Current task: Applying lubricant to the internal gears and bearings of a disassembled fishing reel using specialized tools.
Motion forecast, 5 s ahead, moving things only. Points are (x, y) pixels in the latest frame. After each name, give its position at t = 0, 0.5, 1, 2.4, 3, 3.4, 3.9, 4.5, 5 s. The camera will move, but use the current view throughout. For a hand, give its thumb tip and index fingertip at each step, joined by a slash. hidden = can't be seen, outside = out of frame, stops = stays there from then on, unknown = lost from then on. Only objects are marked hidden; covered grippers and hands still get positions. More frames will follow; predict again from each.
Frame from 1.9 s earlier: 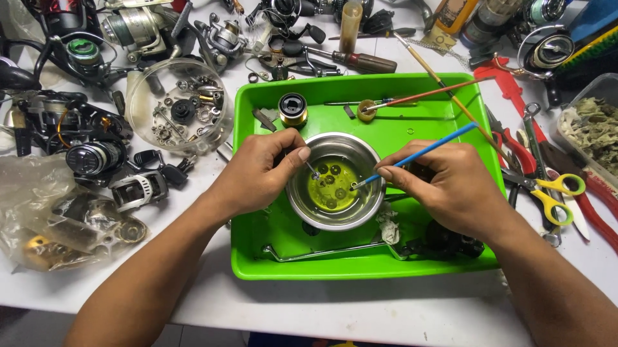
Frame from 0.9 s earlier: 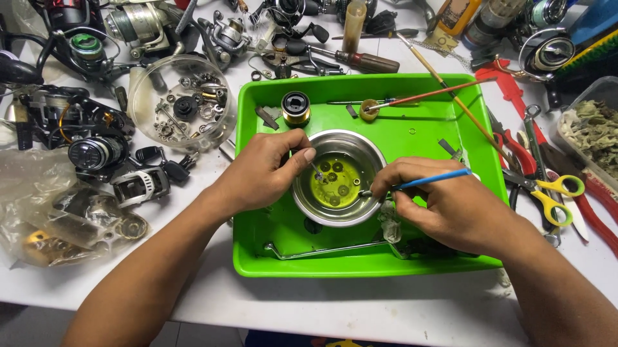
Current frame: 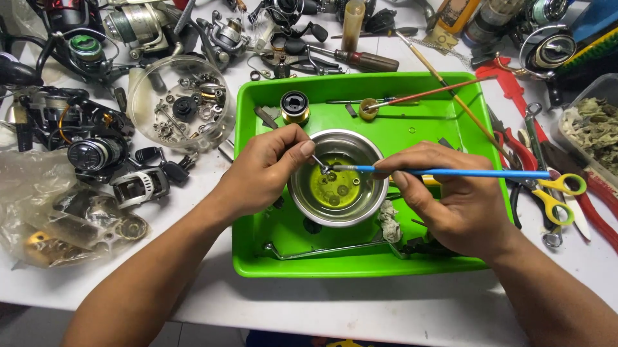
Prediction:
blue-handled paintbrush: (439, 173) (443, 154) (405, 228) (421, 224) (432, 207) (426, 194) (414, 182) (415, 174) (436, 163)
curved metal reel bail wire: (313, 157) (313, 156) (310, 147) (312, 155) (312, 155) (326, 168) (321, 163) (301, 169) (295, 170)
left hand: (312, 146)/(304, 162) (312, 144)/(304, 162) (306, 138)/(302, 154) (311, 143)/(305, 160) (311, 144)/(304, 160) (328, 171)/(318, 168) (325, 184)/(311, 178) (318, 175)/(310, 163) (315, 175)/(312, 160)
right hand: (394, 176)/(380, 169) (400, 162)/(388, 155) (365, 201)/(364, 193) (375, 201)/(373, 200) (391, 192)/(384, 185) (381, 184)/(379, 177) (375, 180)/(374, 178) (379, 178)/(376, 169) (397, 166)/(393, 160)

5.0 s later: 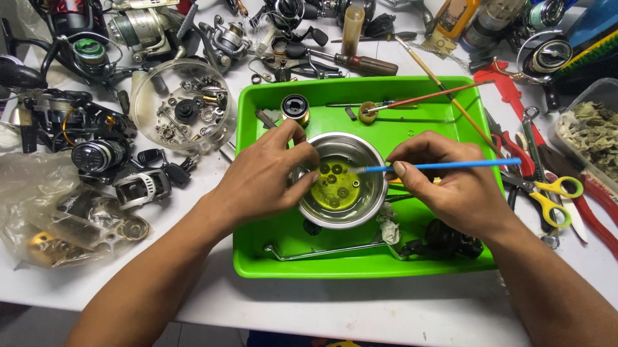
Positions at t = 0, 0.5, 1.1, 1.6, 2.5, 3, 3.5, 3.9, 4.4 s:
blue-handled paintbrush: (435, 166) (429, 170) (446, 174) (437, 183) (484, 210) (438, 243) (483, 180) (464, 191) (438, 222)
curved metal reel bail wire: (295, 172) (295, 167) (301, 153) (291, 139) (313, 154) (315, 156) (335, 188) (339, 187) (340, 183)
left hand: (315, 177)/(312, 162) (311, 180)/(308, 164) (297, 150)/(296, 153) (288, 134)/(288, 141) (307, 146)/(304, 161) (310, 148)/(307, 163) (328, 189)/(322, 188) (331, 188)/(325, 196) (332, 193)/(323, 196)
right hand: (396, 168)/(392, 162) (392, 169)/(387, 170) (411, 168)/(398, 170) (399, 175)/(384, 175) (445, 194)/(420, 190) (388, 220)/(382, 208) (436, 166)/(417, 175) (412, 182)/(395, 188) (388, 203)/(379, 202)

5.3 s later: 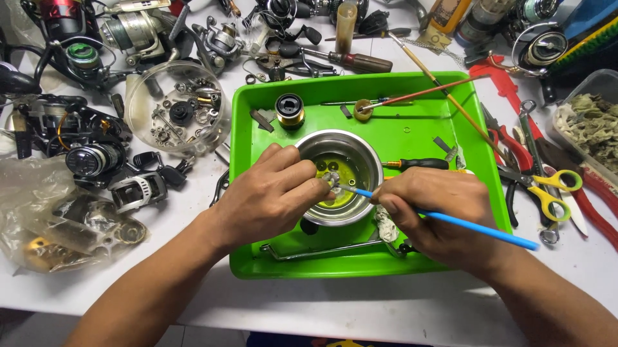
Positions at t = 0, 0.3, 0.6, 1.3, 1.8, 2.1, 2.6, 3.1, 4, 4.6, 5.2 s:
blue-handled paintbrush: (436, 216) (433, 213) (433, 220) (381, 251) (381, 250) (379, 255) (450, 173) (434, 195) (430, 196) (429, 195) (446, 160)
curved metal reel bail wire: (328, 178) (329, 178) (329, 174) (290, 164) (290, 164) (290, 165) (302, 180) (330, 192) (330, 190) (333, 190) (336, 194)
left hand: (331, 192)/(315, 193) (330, 190)/(314, 194) (327, 183)/(315, 182) (313, 161)/(302, 171) (314, 161)/(301, 174) (314, 161)/(301, 175) (326, 187)/(317, 184) (328, 197)/(318, 198) (331, 210)/(319, 205) (332, 209)/(318, 210) (335, 212)/(320, 220)
right hand: (387, 201)/(376, 203) (384, 199)/(376, 203) (386, 201)/(378, 202) (344, 235)/(345, 211) (346, 234)/(344, 212) (342, 236)/(343, 216) (408, 162)/(389, 173) (383, 191)/(370, 196) (384, 191)/(374, 196) (384, 189)/(379, 191) (404, 154)/(392, 176)

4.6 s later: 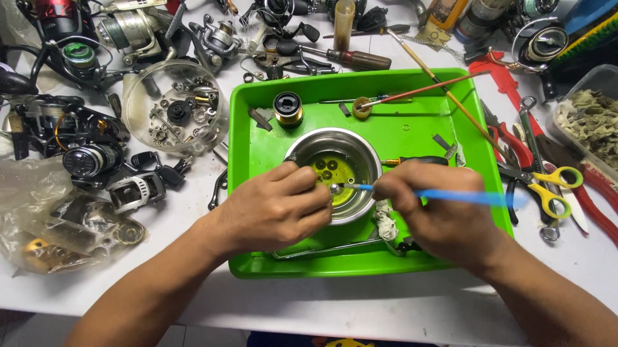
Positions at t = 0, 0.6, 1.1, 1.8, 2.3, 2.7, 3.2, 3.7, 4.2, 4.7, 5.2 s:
blue-handled paintbrush: (430, 194) (447, 158) (459, 161) (436, 154) (437, 203) (379, 239) (396, 242) (427, 225) (478, 178) (470, 175) (454, 142)
curved metal reel bail wire: (332, 189) (336, 192) (288, 160) (297, 167) (274, 148) (278, 150) (283, 155) (304, 147) (312, 172) (320, 185) (303, 170)
left hand: (331, 208)/(317, 209) (334, 211)/(320, 219) (309, 168)/(303, 167) (314, 171)/(310, 173) (301, 144)/(289, 156) (303, 144)/(290, 160) (310, 151)/(299, 164) (299, 142)/(291, 154) (302, 172)/(303, 176) (315, 185)/(315, 186) (286, 130)/(285, 135)
right hand: (384, 187)/(379, 190) (404, 152)/(392, 174) (417, 155)/(394, 157) (393, 154)/(382, 160) (386, 180)/(377, 169) (348, 223)/(338, 203) (363, 219)/(347, 201) (377, 205)/(361, 201) (425, 151)/(407, 156) (419, 154)/(404, 164) (400, 160)/(389, 152)

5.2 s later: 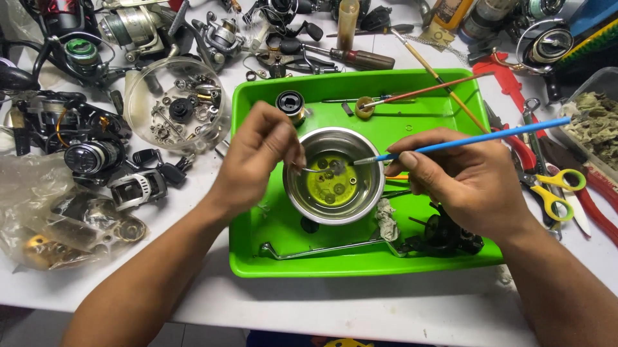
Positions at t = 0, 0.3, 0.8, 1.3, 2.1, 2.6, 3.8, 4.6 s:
blue-handled paintbrush: (458, 143) (451, 142) (436, 142) (401, 162) (393, 174) (390, 177) (391, 175) (391, 171)
curved metal reel bail wire: (305, 170) (292, 149) (307, 164) (329, 176) stops
left hand: (288, 130)/(287, 134) (273, 115)/(272, 126) (287, 127)/(285, 135) (319, 183)/(309, 184) (323, 175)/(310, 180) (326, 177)/(315, 179) (328, 178)/(312, 182) (325, 178)/(311, 183)
right hand: (403, 161)/(391, 152) (398, 161)/(393, 158) (391, 165)/(390, 159) (369, 178)/(365, 170) (361, 187)/(356, 176) (361, 188)/(354, 177) (364, 185)/(358, 175) (367, 182)/(359, 172)

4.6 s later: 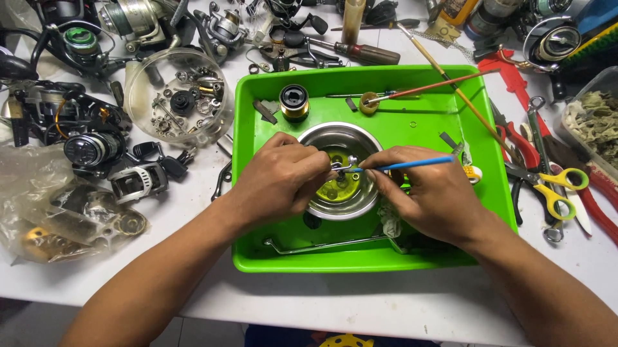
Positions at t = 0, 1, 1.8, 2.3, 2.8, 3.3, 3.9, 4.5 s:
blue-handled paintbrush: (396, 167) (407, 158) (405, 157) (397, 168) (393, 171) (392, 180) (388, 183) (383, 191)
right hand: (371, 178)/(363, 167) (371, 169)/(366, 165) (373, 166)/(368, 155) (366, 175)/(361, 165) (365, 181)/(361, 173) (361, 181)/(354, 172) (359, 184)/(352, 173) (358, 187)/(348, 179)

